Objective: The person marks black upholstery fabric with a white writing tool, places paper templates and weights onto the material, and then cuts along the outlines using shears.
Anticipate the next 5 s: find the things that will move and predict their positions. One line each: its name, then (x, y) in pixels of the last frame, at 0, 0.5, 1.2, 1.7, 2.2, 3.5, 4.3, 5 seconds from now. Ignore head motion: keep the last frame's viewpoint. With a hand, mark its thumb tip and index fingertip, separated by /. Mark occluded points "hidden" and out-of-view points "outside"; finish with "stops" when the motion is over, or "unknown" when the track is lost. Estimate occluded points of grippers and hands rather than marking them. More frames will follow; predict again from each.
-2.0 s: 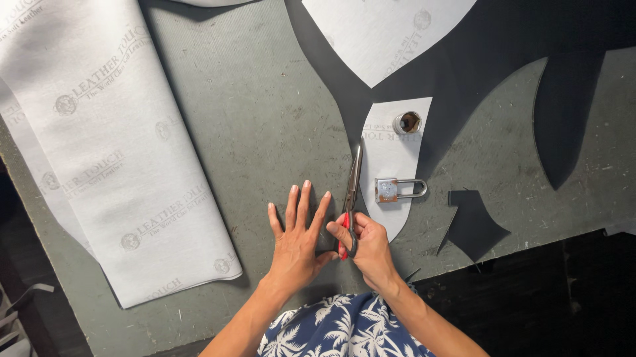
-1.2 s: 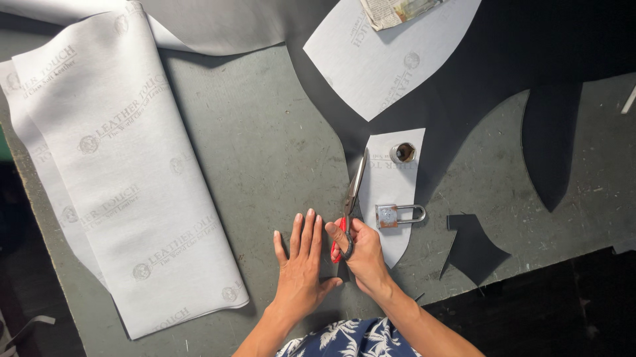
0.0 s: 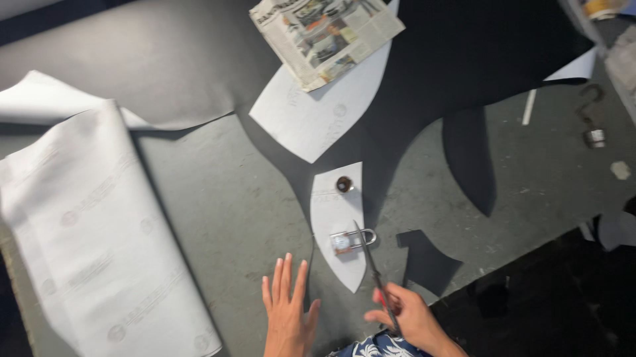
red and black handled shears: (378, 280) (543, 285) (622, 174) outside outside outside outside outside
white marking pencil: (529, 107) (529, 107) (529, 107) (537, 90) (605, 111) outside stops
left hand: (317, 304)/(304, 260) (427, 271)/(434, 250) (503, 228)/(503, 215) (562, 95)/(552, 79) (600, 117)/(605, 112) outside outside outside
right hand: (371, 319)/(381, 307) (509, 283)/(518, 285) (607, 198)/(611, 190) outside outside outside outside outside

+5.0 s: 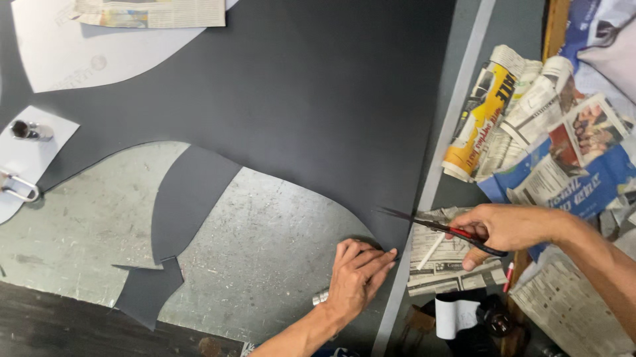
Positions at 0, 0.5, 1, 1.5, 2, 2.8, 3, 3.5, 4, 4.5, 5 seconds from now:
red and black handled shears: (445, 228) (447, 224) (445, 221) (446, 221) (428, 219) (375, 226) (369, 244) (371, 285) (397, 274) (390, 279) (390, 279)
silver padlock with long shackle: (13, 185) (13, 185) (13, 185) (13, 185) (13, 185) (13, 185) (13, 185) (13, 185) (13, 185) (14, 166) (67, 192)
jagged black fabric scrap: (149, 290) (149, 290) (149, 290) (149, 290) (149, 290) (149, 290) (149, 290) (119, 299) hidden hidden hidden
small black fabric corner offcut: hidden hidden hidden hidden (387, 232) (356, 260) (231, 236) (164, 273) hidden hidden hidden
left hand: (390, 265)/(394, 250) (392, 267)/(393, 249) (392, 268)/(394, 252) (393, 268)/(394, 253) (391, 271)/(394, 256) (350, 277)/(352, 268) (223, 261)/(218, 254) (148, 307)/(127, 297) (100, 265)/(67, 257) (24, 155)/outside (69, 183)/(50, 158)
right hand: (465, 269)/(460, 247) (464, 265)/(455, 239) (461, 261)/(451, 235) (465, 262)/(453, 236) (449, 260)/(433, 237) (390, 267)/(390, 244) (376, 289)/(384, 264) (353, 320)/(376, 284) (383, 300)/(402, 289) (249, 217)/(269, 214) (197, 203)/(206, 210)

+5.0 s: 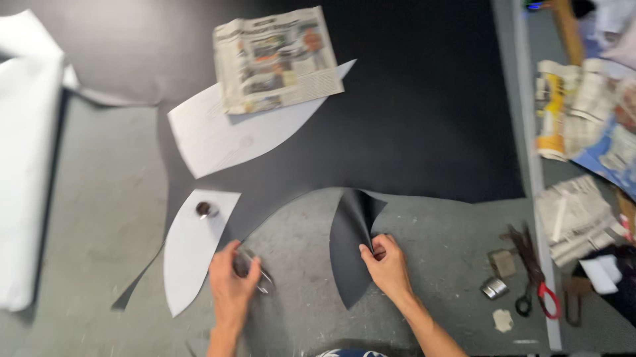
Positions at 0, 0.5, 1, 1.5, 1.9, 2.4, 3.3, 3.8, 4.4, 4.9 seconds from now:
silver padlock with long shackle: (252, 271) (291, 252) (328, 262) (479, 263) (500, 274) (508, 267) (511, 256) stops
chrome metal socket: (206, 209) (215, 193) (316, 243) (467, 235) (490, 246) (508, 245) (518, 229) stops
small white leaf-shaped template piece: (195, 245) (195, 245) (195, 245) (195, 245) (195, 245) (195, 245) (195, 245) (202, 217) (372, 204) (572, 79)
large white pointed template piece: (243, 129) (243, 129) (243, 129) (243, 129) (243, 129) (243, 129) (243, 129) (243, 129) (243, 129) (270, 128)
black leaf-shaped fabric piece: (353, 243) (405, 242) (427, 257) (632, 273) outside stops
tarnished brass padlock with open shackle: (502, 262) (502, 262) (502, 262) (502, 262) (502, 262) (519, 257) (535, 246) stops
ribbed chrome metal socket: (494, 288) (494, 288) (494, 288) (494, 288) (524, 295) (527, 288) (532, 277) stops
long metal ruler: (533, 159) (533, 159) (533, 159) (533, 159) (533, 159) (564, 159) (542, 25) stops
left hand: (257, 261)/(237, 243) (229, 190)/(221, 180) (343, 256)/(320, 225) (507, 277)/(491, 222) (541, 280)/(518, 244) (552, 276)/(537, 243) (281, 229)/(267, 223) (204, 230)/(179, 230) (345, 184)/(343, 176) (301, 145)/(284, 123)
right hand: (363, 248)/(372, 252) (418, 250)/(432, 222) (451, 263)/(458, 241) outside outside (550, 198)/(551, 173) (570, 218)/(570, 199) (462, 222)/(460, 205) (378, 186)/(370, 179) (565, 88)/(585, 69)

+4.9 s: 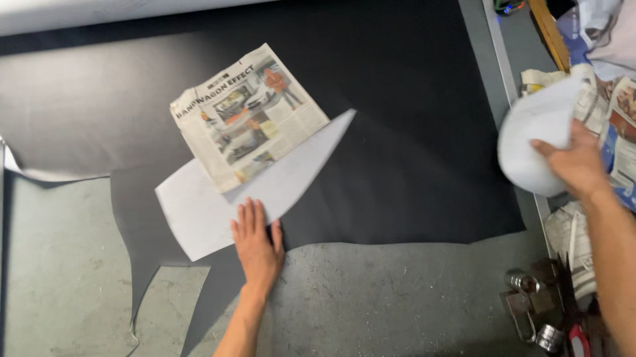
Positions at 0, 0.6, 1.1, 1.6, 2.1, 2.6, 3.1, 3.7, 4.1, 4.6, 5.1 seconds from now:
silver padlock with long shackle: (520, 314) (520, 314) (520, 314) (520, 314) hidden hidden hidden hidden (510, 282) (534, 294) (560, 306)
chrome metal socket: (522, 282) (522, 282) (522, 282) (522, 282) (522, 282) (522, 282) (522, 282) (522, 282) (507, 259) (508, 269) (519, 259)
small white leaf-shaped template piece: (539, 134) (520, 165) stops
large white pointed template piece: (243, 203) (368, 202) (361, 186) (358, 182) (336, 177) (355, 192) (328, 219) (333, 212) (337, 227) (381, 273) (400, 287)
folded 'Bandwagon Effect' newspaper: (248, 117) (248, 117) (246, 92) (251, 158) stops
large black upholstery fabric sheet: (368, 139) (368, 139) (368, 139) (256, 165) (212, 194) (214, 187) (212, 223) (322, 235) stops
left hand: (276, 222)/(256, 202) (363, 220)/(358, 194) (281, 135)/(268, 115) (138, 163)/(113, 160) (114, 175)/(100, 180) (117, 192)/(103, 174) (107, 206)/(108, 206) (152, 220)/(134, 201) (364, 258)/(354, 229) (413, 318)/(402, 284) (441, 341)/(421, 300)
right hand: (534, 143)/(549, 123) (379, 208)/(383, 179) (373, 204)/(376, 180) (369, 199)/(375, 174) (368, 192)/(374, 165) (385, 221)/(398, 198) (361, 250)/(377, 224) (508, 255)/(507, 234) (504, 286)/(523, 248) (514, 294)/(524, 274) (535, 274)/(538, 268)

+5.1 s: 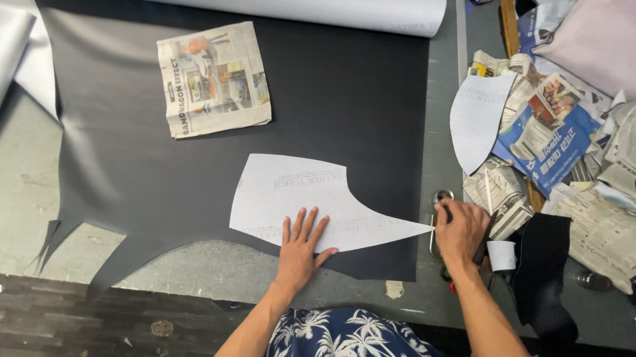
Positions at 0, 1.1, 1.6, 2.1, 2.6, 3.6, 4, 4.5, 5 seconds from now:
chrome metal socket: (443, 199) (456, 190) stops
large white pointed template piece: (310, 205) (389, 253) (359, 225) (349, 218) (346, 219) (344, 215) stops
left hand: (336, 252)/(326, 218) (339, 237)/(335, 217) (252, 198)/(247, 191) (228, 200)/(226, 198) (225, 202)/(225, 201) (215, 199)/(219, 197) (219, 204)/(208, 193) (313, 232)/(308, 213) (312, 233)/(307, 215)
right hand: (439, 209)/(443, 204) (423, 248)/(407, 228) (395, 240)/(396, 216) (376, 238)/(374, 215) stops

